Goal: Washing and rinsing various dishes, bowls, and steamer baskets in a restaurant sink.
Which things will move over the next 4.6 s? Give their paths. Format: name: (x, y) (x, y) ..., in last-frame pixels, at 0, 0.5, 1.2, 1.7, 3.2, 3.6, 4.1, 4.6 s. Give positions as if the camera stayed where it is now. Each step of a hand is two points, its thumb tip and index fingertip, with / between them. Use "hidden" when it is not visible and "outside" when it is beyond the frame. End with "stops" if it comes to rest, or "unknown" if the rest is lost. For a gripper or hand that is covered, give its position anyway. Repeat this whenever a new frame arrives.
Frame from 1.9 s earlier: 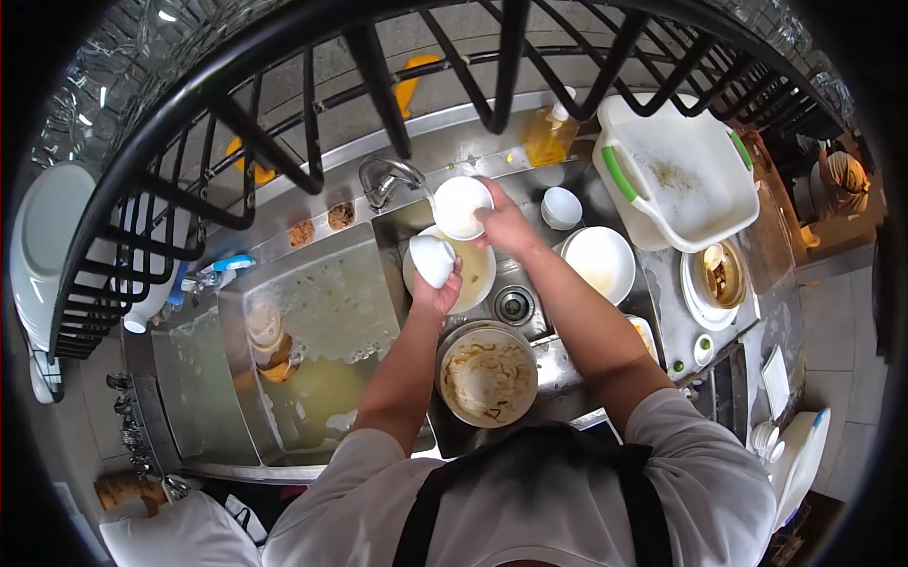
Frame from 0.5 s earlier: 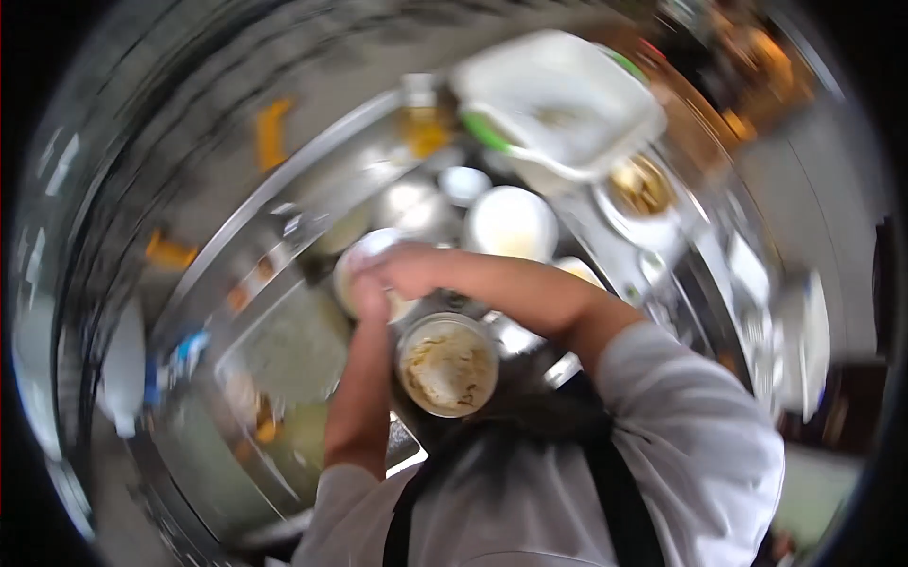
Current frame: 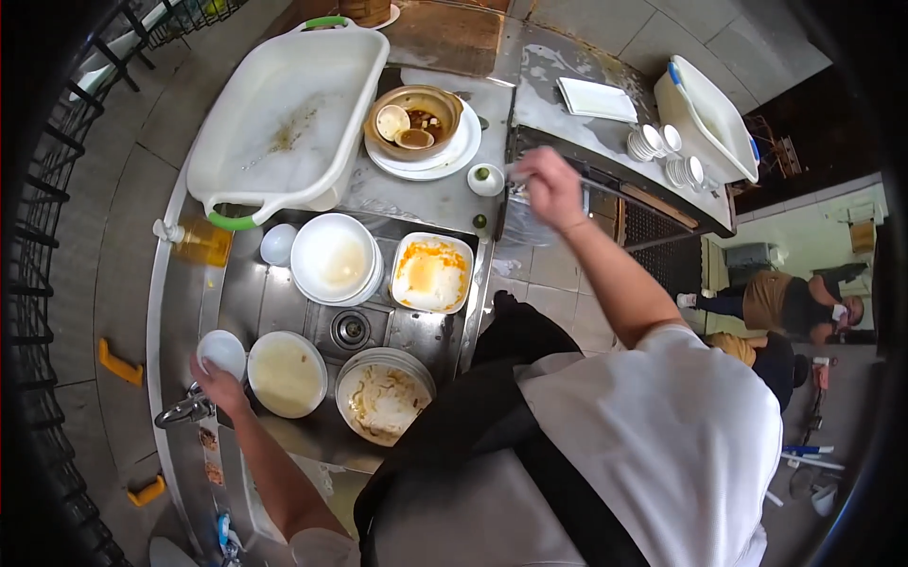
small white bowl: (221, 356) (268, 364) (262, 384) (285, 336) (295, 423) (278, 378) (262, 387) (263, 324)
small white bowl: (221, 353) (268, 357) (253, 357) hidden hidden hidden hidden hidden
small white bowl: (279, 244) (279, 244) (279, 244) (279, 244) (251, 315) (218, 395) (250, 382) (260, 320)
left hand: (207, 359)/(199, 351) (246, 372)/(249, 352) (248, 386)/(248, 372) (278, 333)/(274, 319) (295, 401)/(292, 390) (272, 394)/(264, 389) (257, 407)/(254, 382) (273, 331)/(273, 317)
right hand: (529, 180)/(515, 171) (274, 342)/(270, 317) (264, 343)/(252, 330) (332, 173)/(345, 166) (286, 275)/(287, 264) (235, 365)/(208, 355) (270, 370)/(260, 353) (303, 353)/(283, 335)

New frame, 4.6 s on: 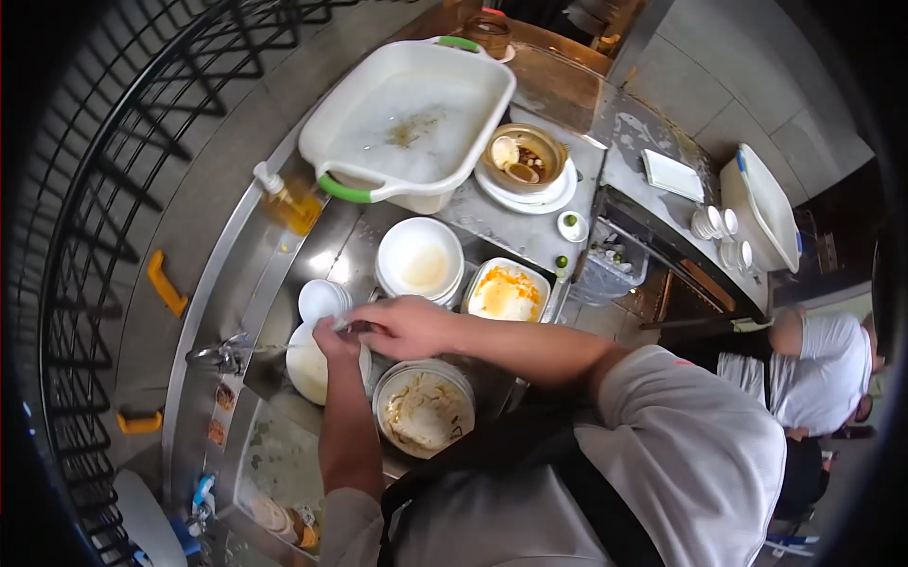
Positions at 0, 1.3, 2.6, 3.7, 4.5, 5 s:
small white bowl: (324, 305) (352, 252) stops
small white bowl: (324, 299) (352, 251) stops
small white sauce cup: (504, 150) hidden (417, 306) (287, 337) (305, 341) (295, 345)
small white sauce cup: (524, 173) hidden (415, 305) (286, 336) (298, 344) (289, 347)
left hand: (331, 315)/(333, 303) (544, 216)/(536, 201) (388, 298)/(415, 292) (267, 329)/(279, 324) (279, 337)/(297, 328) (259, 335)/(281, 344)
right hand: (377, 338)/(360, 316) (509, 184)/(485, 159) (540, 263)/(526, 248) outside (429, 366)/(416, 369) (437, 364)/(427, 364)

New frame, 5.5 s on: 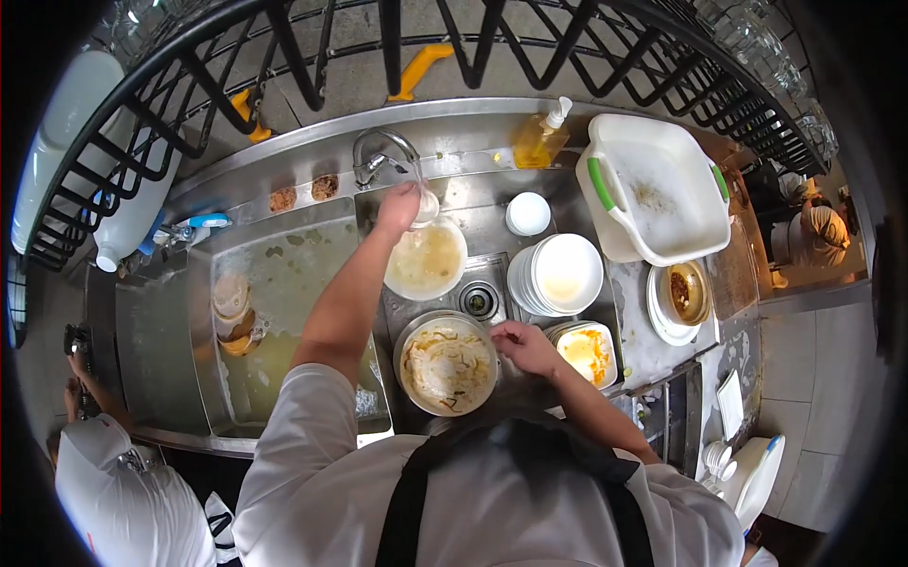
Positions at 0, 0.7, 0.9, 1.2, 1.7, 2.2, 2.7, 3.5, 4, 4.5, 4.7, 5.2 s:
small white sauce cup: (423, 208) (408, 210) (403, 210) (396, 211) (397, 219) (423, 202) (424, 222) (408, 215) (429, 209) (405, 208) (411, 210) (445, 209)
small white sauce cup: (423, 206) hidden hidden hidden (427, 209) (495, 283) (430, 214) (445, 202) (428, 206) (406, 206) (411, 207) (446, 208)
left hand: (410, 182)/(415, 195) (395, 188)/(420, 185) (398, 186)/(422, 183) (391, 189)/(410, 183) (390, 196)/(408, 193) (406, 184)/(442, 180) (415, 196)/(429, 196) (403, 195)/(420, 192) (405, 179)/(428, 185) (393, 191)/(413, 191) (392, 193)/(411, 192) (425, 188)/(448, 194)
right hand: (493, 340)/(486, 334) (400, 186)/(404, 185) (398, 187)/(399, 188) (402, 201)/(392, 166) (430, 201)/(426, 194) (490, 281)/(491, 261) (426, 205)/(426, 196) (453, 206)/(446, 182) (431, 191)/(429, 189) (416, 205)/(415, 200) (414, 217)/(407, 202) (458, 224)/(455, 201)

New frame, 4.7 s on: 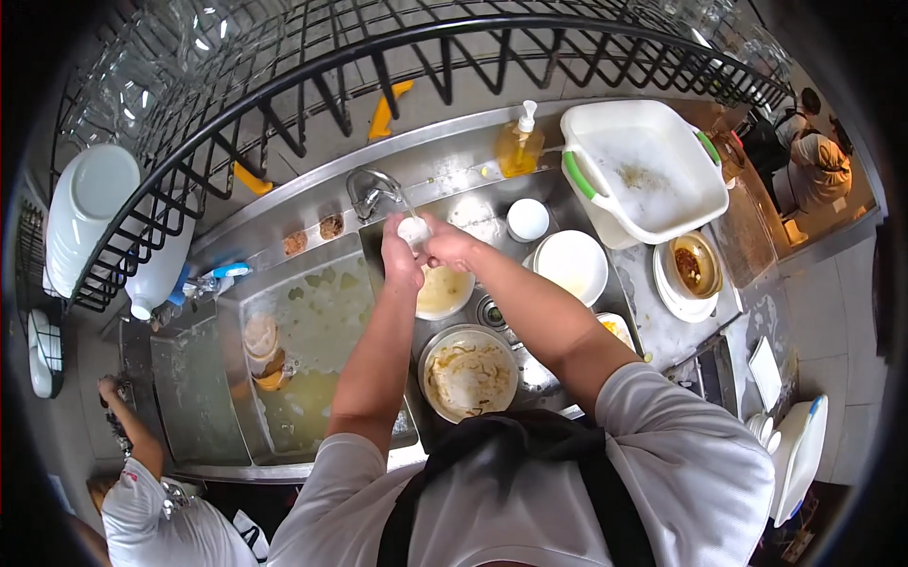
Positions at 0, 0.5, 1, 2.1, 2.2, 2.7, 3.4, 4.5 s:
small white sauce cup: (413, 231) (444, 225) (801, 403) hidden hidden hidden hidden hidden
small white sauce cup: (413, 228) (445, 224) (803, 402) hidden hidden hidden hidden hidden
tan clay pot: (692, 265) (692, 265) (692, 265) (534, 306) (454, 303) (418, 240) (423, 253) (478, 248)
left hand: (392, 219)/(410, 214) (422, 209)/(444, 210) (656, 259)/(642, 257) (499, 339)/(505, 331) (439, 331)/(442, 320) (417, 267)/(413, 254) (420, 277)/(416, 269) (434, 255)/(443, 227)
right hand: (417, 238)/(410, 224) (457, 237)/(452, 215) (802, 411)/(810, 413) (681, 284)/(674, 275) (688, 313)/(682, 309) (684, 383)/(686, 377) (652, 429)/(659, 419) (647, 428)/(643, 418)

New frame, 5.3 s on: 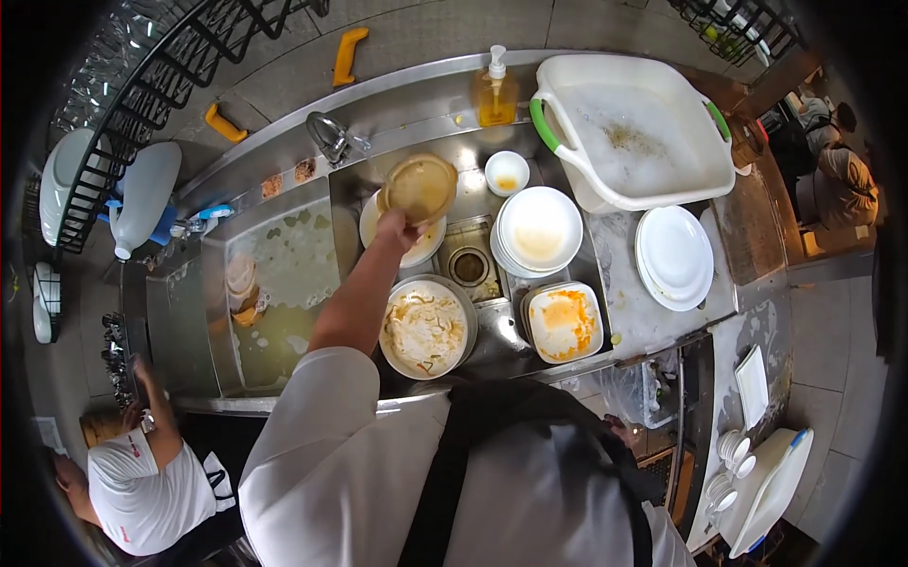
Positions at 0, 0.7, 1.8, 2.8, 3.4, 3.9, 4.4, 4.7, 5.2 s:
tan clay pot: (420, 189) (412, 202) (398, 164) (794, 484) hidden hidden hidden hidden hidden
left hand: (407, 212)/(409, 206) (387, 214)/(368, 209) (397, 176)/(391, 166) (686, 314)/(690, 288) (477, 275)/(475, 273) (472, 283)/(470, 282) (466, 284)/(464, 280) (469, 276)/(469, 271) (539, 309)/(535, 307)
right hand: (614, 424)/(610, 413) (609, 417)/(602, 414) (608, 436)/(604, 428) (780, 495)/(781, 498) (772, 416)/(780, 405) (641, 386)/(645, 371) (614, 416)/(617, 404) (610, 419)/(613, 407) (631, 371)/(631, 360)

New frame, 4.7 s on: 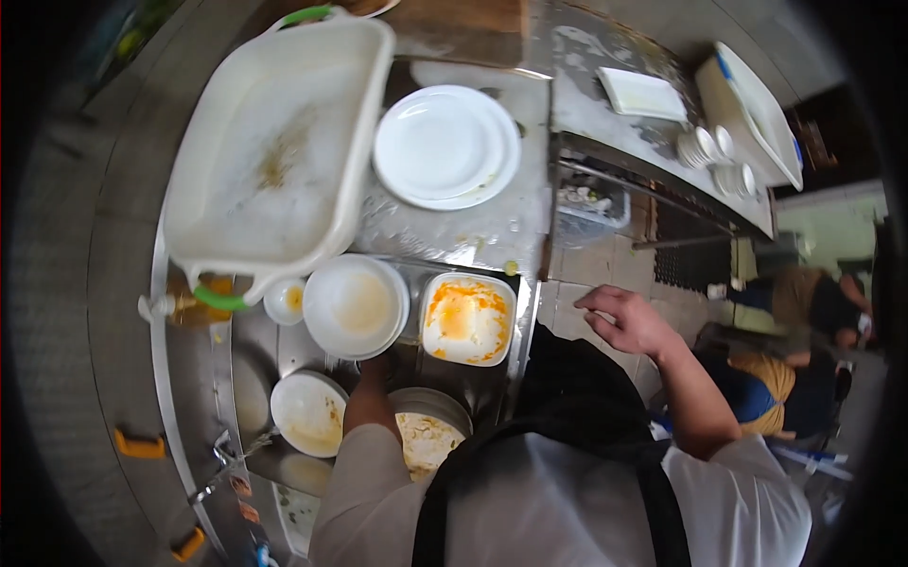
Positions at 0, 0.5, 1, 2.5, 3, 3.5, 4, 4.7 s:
stack of white bowls: (355, 306) (355, 306) (355, 306) (337, 308) (326, 306) (333, 305) (338, 304) (344, 303)
small plain white plate: (440, 145) (440, 145) (440, 145) (389, 360) (374, 337) (379, 294) (380, 305) (380, 305)
white plate with orange sauce: (448, 149) (448, 149) (448, 149) (448, 149) (448, 149) (448, 149) (448, 149) (472, 162)
left hand: (388, 352)/(383, 350) (435, 353)/(431, 358) (586, 238)/(568, 214) (318, 333)/(326, 319) (316, 335)/(322, 318) (327, 337)/(334, 320) (307, 346)/(326, 311) (433, 331)/(414, 314)
right hand: (593, 319)/(581, 308) (551, 280)/(539, 273) (531, 143)/(526, 126) (411, 376)/(420, 345) (395, 338)/(411, 322) (404, 287)/(394, 278) (489, 192)/(505, 178) (517, 164)/(512, 147)

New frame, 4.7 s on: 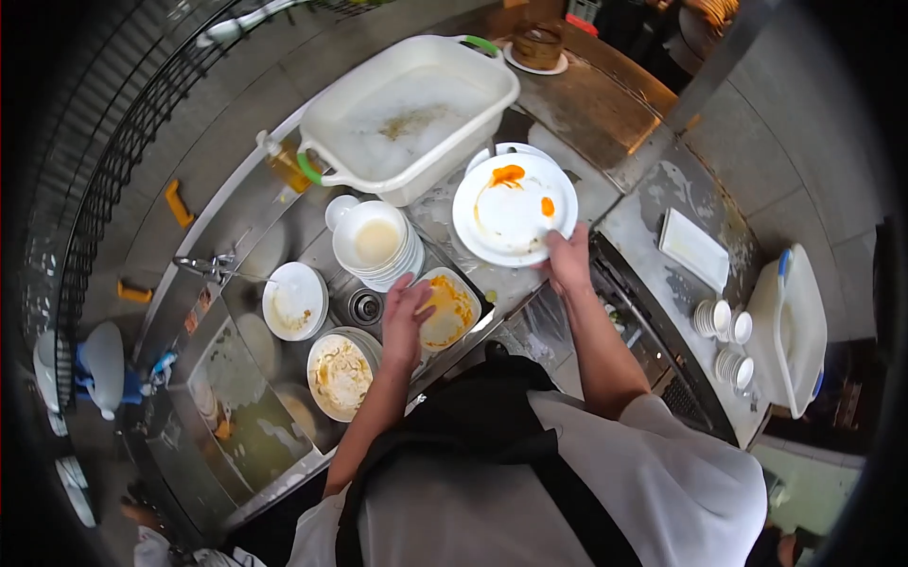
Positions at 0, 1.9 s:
white plate with orange sauce: (515, 208) (284, 301)
left hand: (408, 288)/(409, 276) (299, 319)/(308, 320)
right hand: (545, 231)/(553, 220) (325, 314)/(326, 310)

